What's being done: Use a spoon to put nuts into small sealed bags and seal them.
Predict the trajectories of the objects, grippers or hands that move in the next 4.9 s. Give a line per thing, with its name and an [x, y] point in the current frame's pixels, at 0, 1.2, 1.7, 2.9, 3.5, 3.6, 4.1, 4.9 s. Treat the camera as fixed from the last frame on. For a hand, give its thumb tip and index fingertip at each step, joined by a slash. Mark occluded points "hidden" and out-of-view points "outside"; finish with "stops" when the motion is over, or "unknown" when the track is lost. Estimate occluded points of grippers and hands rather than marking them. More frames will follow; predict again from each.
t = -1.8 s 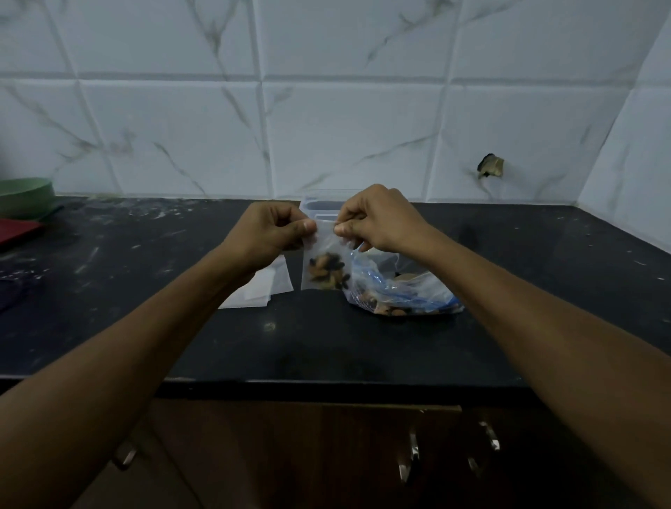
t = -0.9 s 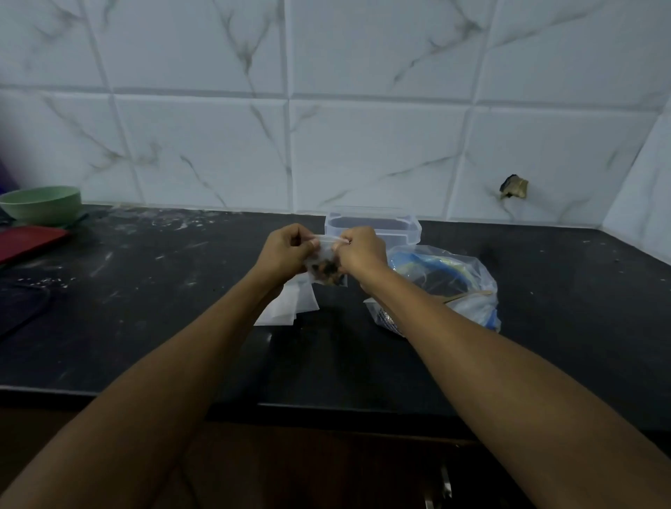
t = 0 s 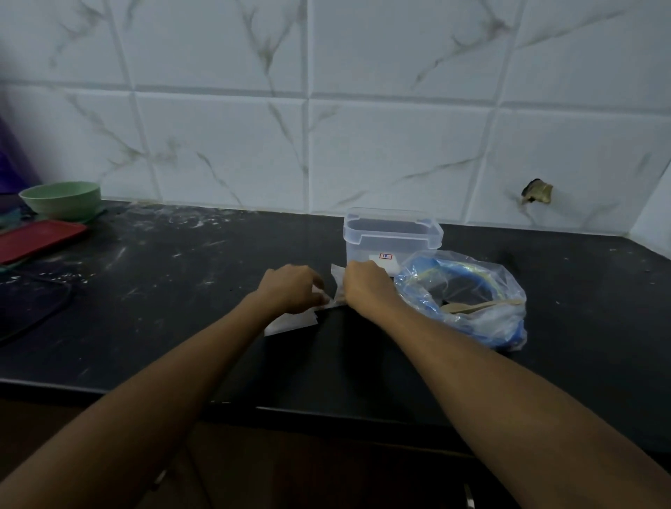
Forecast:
small zip bag of mixed nuts: [338, 285] [350, 293] [397, 292] stops
small clear zip bag: [309, 309] [295, 294] [308, 264] [461, 239] [458, 232] [456, 233] [460, 238] [437, 276]
left hand: [327, 295]/[323, 289] [285, 271]/[289, 271] [298, 233]/[303, 234] [475, 261]/[445, 201] [471, 246]/[438, 207] [475, 246]/[437, 206] [469, 252]/[444, 223] [454, 287]/[434, 255]
right hand: [346, 286]/[351, 274] [344, 275]/[340, 274] [345, 229]/[340, 232] [468, 240]/[465, 244] [443, 186]/[422, 231] [455, 183]/[421, 234] [456, 180]/[432, 242] [487, 280]/[481, 273]

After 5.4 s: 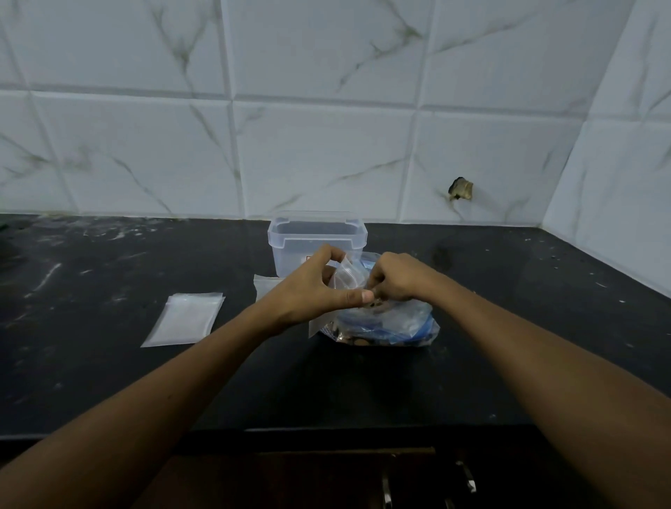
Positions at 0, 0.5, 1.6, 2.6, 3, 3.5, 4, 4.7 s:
small clear zip bag: [342, 285] [343, 290] [346, 255] [336, 280] [333, 285] [343, 273] [349, 270] [340, 278]
small wooden spoon: [379, 301] [381, 290] [349, 228] [360, 300] [365, 302] [397, 261] [368, 247] [384, 301]
left hand: [373, 299]/[354, 265] [379, 301]/[353, 271] [375, 258]/[337, 235] [371, 269]/[340, 255] [366, 271]/[338, 261] [369, 273]/[336, 254] [382, 272]/[344, 253] [373, 266]/[342, 255]
right hand: [371, 293]/[365, 293] [386, 284]/[382, 292] [371, 194]/[374, 205] [367, 298]/[359, 301] [369, 294]/[367, 300] [418, 253]/[415, 261] [378, 226]/[377, 231] [396, 280]/[393, 274]

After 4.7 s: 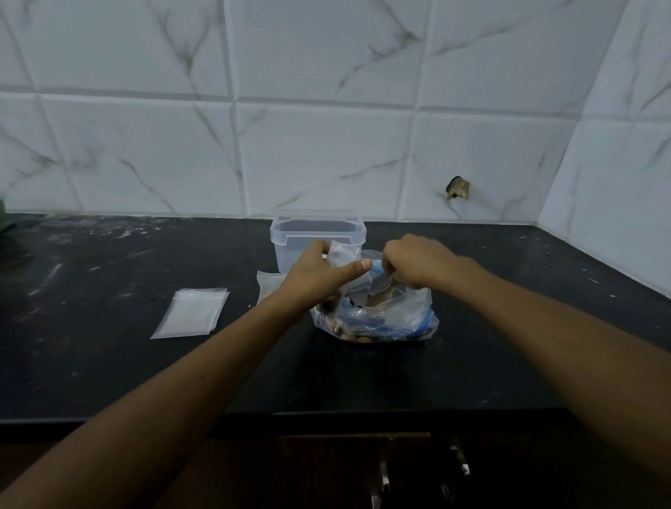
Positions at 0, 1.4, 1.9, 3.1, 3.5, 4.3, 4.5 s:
small clear zip bag: [340, 273] [346, 262] [341, 251] [335, 246] [335, 247] [280, 264] [270, 278]
small wooden spoon: [382, 294] [390, 234] hidden [389, 299] stops
left hand: [371, 261]/[342, 251] [373, 265]/[337, 244] [372, 247]/[337, 230] [364, 236]/[320, 217] [351, 233]/[327, 213] [259, 233]/[266, 241] [250, 248]/[255, 259]
right hand: [394, 275]/[390, 269] [411, 225]/[407, 232] [362, 207]/[356, 217] [360, 205]/[372, 240] [343, 224]/[341, 229] [288, 234]/[293, 243] [284, 253]/[284, 258]

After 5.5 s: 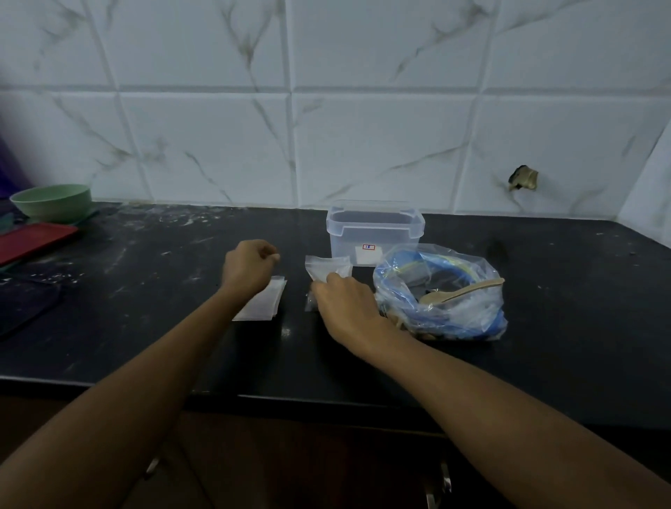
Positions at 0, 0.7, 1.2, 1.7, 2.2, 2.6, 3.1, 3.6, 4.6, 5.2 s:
small clear zip bag: [320, 294] [328, 293] [340, 280] stops
small clear zip bag: [261, 301] [254, 291] [313, 268] [415, 238] [445, 255] [443, 256] [448, 226] [415, 281] [416, 289] [410, 291]
small wooden spoon: [457, 293] [457, 293] [457, 293] [457, 293] [457, 293] [457, 293] [457, 293] [448, 299] [429, 298] [445, 287]
left hand: [273, 254]/[276, 255] [239, 285]/[238, 287] [301, 246]/[294, 258] [391, 197]/[377, 217] [413, 229]/[412, 244] [452, 239]/[422, 214] [455, 247]/[427, 216] [414, 277]/[406, 268] [437, 276]/[416, 280] [438, 279]/[402, 279]
right hand: [322, 300]/[318, 286] [328, 275]/[333, 278] [328, 238]/[331, 220] [400, 223]/[412, 231] [433, 231]/[436, 238] [445, 230]/[441, 237] [437, 218]/[436, 224] [464, 291]/[462, 280] [431, 291]/[424, 290] [464, 276]/[456, 280]

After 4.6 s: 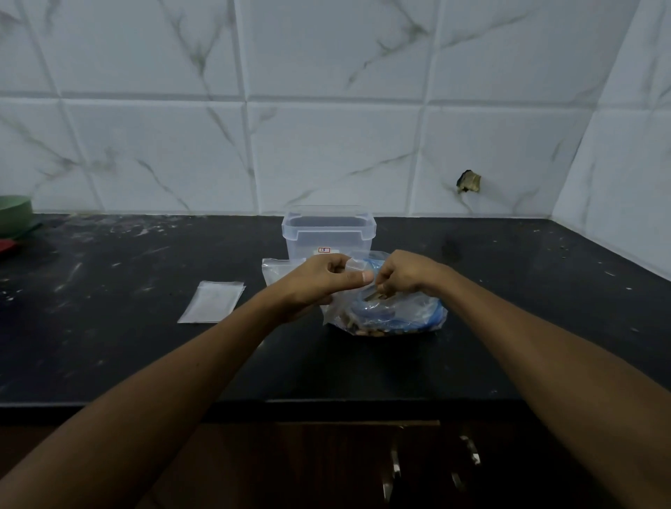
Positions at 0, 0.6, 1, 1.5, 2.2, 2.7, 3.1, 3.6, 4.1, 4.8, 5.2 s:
small clear zip bag: [343, 283] [336, 285] [355, 274] [360, 246] [344, 270] [343, 277] [338, 281] [352, 266] [362, 253] [346, 273] [348, 277]
small wooden spoon: [374, 295] [388, 283] [402, 243] [360, 230] [403, 276] [377, 297] [385, 285] [410, 247] [376, 230] [409, 273] [379, 291]
left hand: [376, 273]/[363, 278] [375, 275]/[351, 278] [383, 280]/[356, 257] [389, 248]/[350, 226] [367, 249]/[342, 246] [374, 252]/[349, 260] [373, 254]/[347, 262] [379, 258]/[350, 243] [389, 246]/[354, 230] [367, 245]/[347, 254] [374, 252]/[353, 264]
right hand: [380, 289]/[375, 288] [409, 273]/[402, 277] [429, 235]/[424, 243] [375, 201]/[379, 205] [420, 251]/[416, 255] [375, 291]/[372, 297] [403, 272]/[400, 279] [436, 238]/[432, 244] [382, 204]/[384, 212] [434, 245]/[429, 254] [392, 273]/[388, 279]

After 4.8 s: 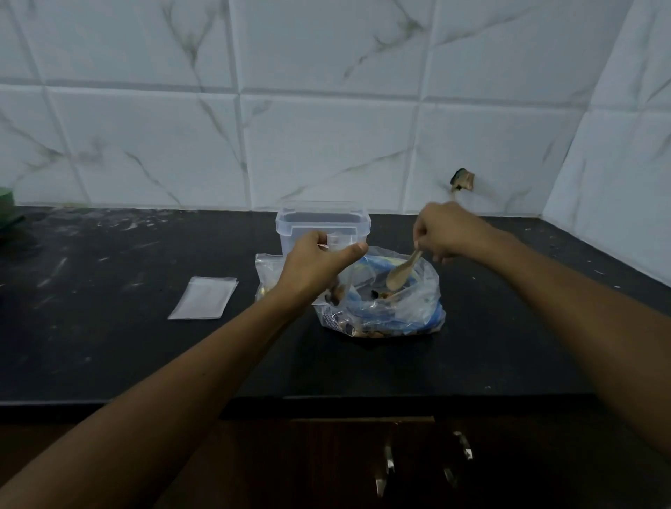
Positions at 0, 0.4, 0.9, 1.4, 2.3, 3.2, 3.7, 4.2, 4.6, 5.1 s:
small clear zip bag: [341, 269] [343, 273] [345, 274] [342, 280] [343, 282] [347, 282] [343, 284] [346, 280] [363, 256] [357, 247]
small wooden spoon: [405, 270] [374, 288] [368, 297] [371, 293] [398, 266] [376, 292] [383, 289] [405, 258] [394, 225] [363, 212]
left hand: [362, 241]/[342, 249] [369, 248]/[348, 260] [370, 252]/[352, 264] [369, 257]/[350, 270] [374, 261]/[348, 269] [372, 261]/[352, 269] [368, 260]/[347, 269] [372, 260]/[347, 258] [392, 249]/[354, 233] [381, 233]/[349, 226]
right hand: [429, 241]/[424, 250] [386, 269]/[383, 275] [370, 287]/[367, 294] [372, 281]/[366, 287] [419, 253]/[414, 261] [379, 279]/[376, 288] [384, 280]/[380, 289] [422, 246]/[418, 254] [414, 203]/[411, 213] [386, 189]/[378, 188]

